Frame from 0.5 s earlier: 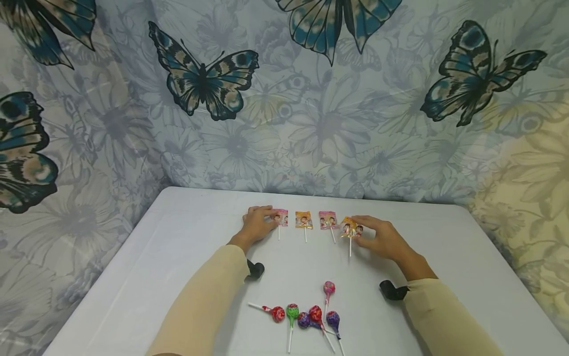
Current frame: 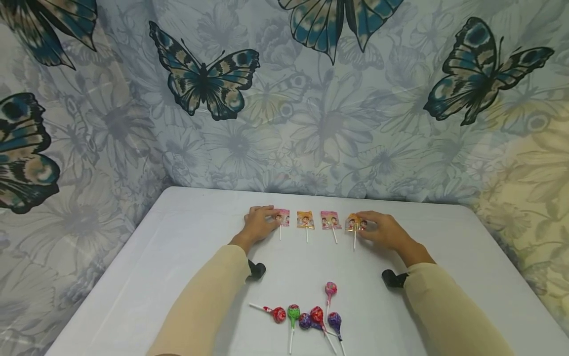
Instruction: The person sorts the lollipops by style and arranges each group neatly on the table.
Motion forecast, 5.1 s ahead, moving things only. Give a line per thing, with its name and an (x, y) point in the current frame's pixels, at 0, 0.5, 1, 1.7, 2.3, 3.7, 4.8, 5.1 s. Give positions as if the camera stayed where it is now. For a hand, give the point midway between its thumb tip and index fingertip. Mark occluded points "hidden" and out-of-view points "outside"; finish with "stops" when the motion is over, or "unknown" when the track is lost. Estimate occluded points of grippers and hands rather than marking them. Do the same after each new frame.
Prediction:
left hand: (287, 217) (287, 217) (287, 217) (287, 217) (285, 214) (284, 232) (288, 309) (289, 316)
right hand: (365, 225) (365, 225) (366, 224) (366, 223) (368, 222) (377, 243) (346, 305) (343, 316)

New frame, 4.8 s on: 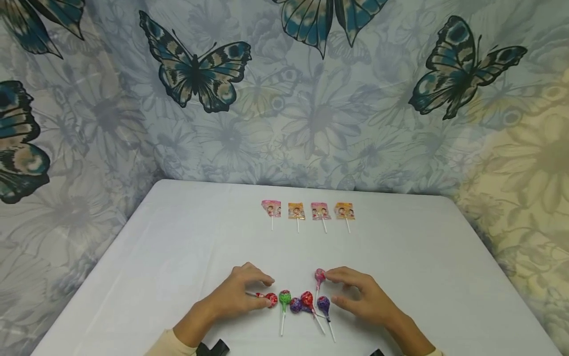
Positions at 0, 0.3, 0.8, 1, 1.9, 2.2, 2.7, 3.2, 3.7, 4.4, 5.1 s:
round red lollipop: (270, 299) (271, 299) (268, 297) (267, 296) (264, 286) (262, 277) (260, 256) (267, 234) stops
left hand: (280, 295) (281, 301) (281, 300) (281, 300) (277, 289) (277, 278) (272, 255) (279, 232) stops
right hand: (335, 290) (332, 300) (330, 304) stops

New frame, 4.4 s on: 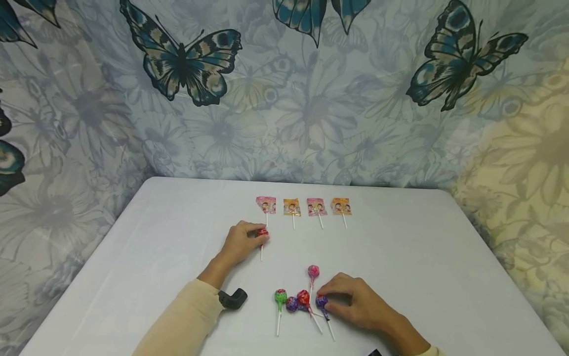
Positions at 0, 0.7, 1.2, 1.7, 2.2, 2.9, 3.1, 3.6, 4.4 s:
round purple lollipop: (322, 302) (321, 302) (322, 302) (322, 300) (322, 295) (315, 264) (306, 252) (291, 231) (281, 236)
right hand: (329, 303) (329, 303) (330, 304) (330, 301) (330, 296) (324, 266) (315, 253) (298, 232) (288, 236)

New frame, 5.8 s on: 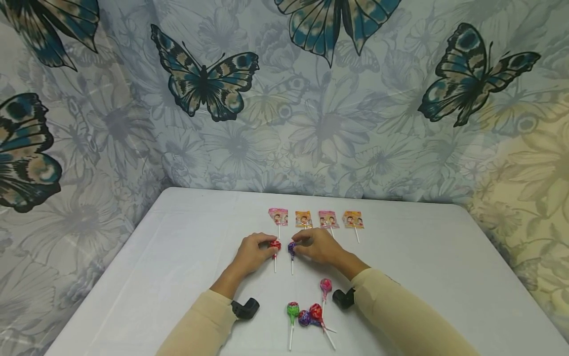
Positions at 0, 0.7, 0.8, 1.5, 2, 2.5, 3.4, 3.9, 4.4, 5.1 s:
right hand: (301, 247) (309, 244) (311, 246) (328, 259) (332, 271) (334, 277) (332, 286) (332, 287) (333, 286) (335, 281)

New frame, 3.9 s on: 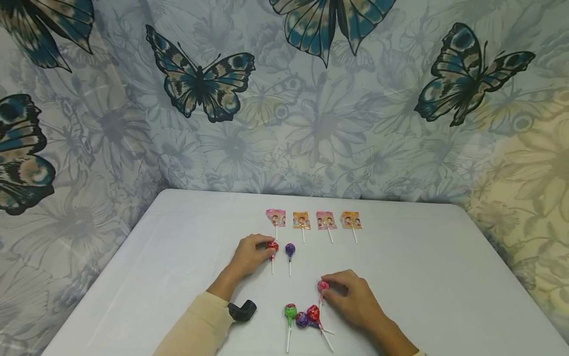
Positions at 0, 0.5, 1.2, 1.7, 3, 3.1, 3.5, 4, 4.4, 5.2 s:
round pink lollipop: (323, 287) (324, 286) (326, 279) (327, 272) (315, 249) (314, 249) (310, 249) stops
right hand: (329, 288) (331, 287) (333, 281) (335, 273) (322, 250) (320, 250) (316, 248) stops

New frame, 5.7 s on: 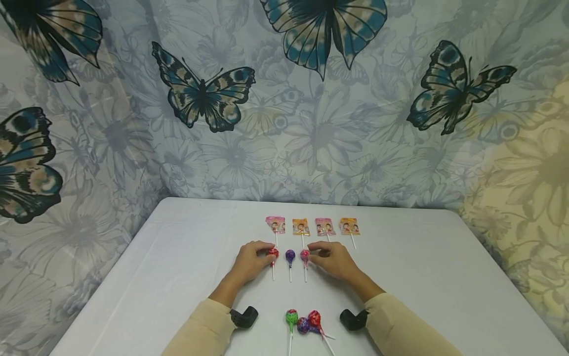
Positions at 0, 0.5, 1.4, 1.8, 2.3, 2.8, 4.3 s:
round red lollipop: (314, 318) (314, 318) (314, 318) (314, 318) (314, 318) (314, 318) (321, 307)
right hand: (316, 255) (322, 258) (325, 286) (324, 300) (322, 310) (320, 317) (326, 309)

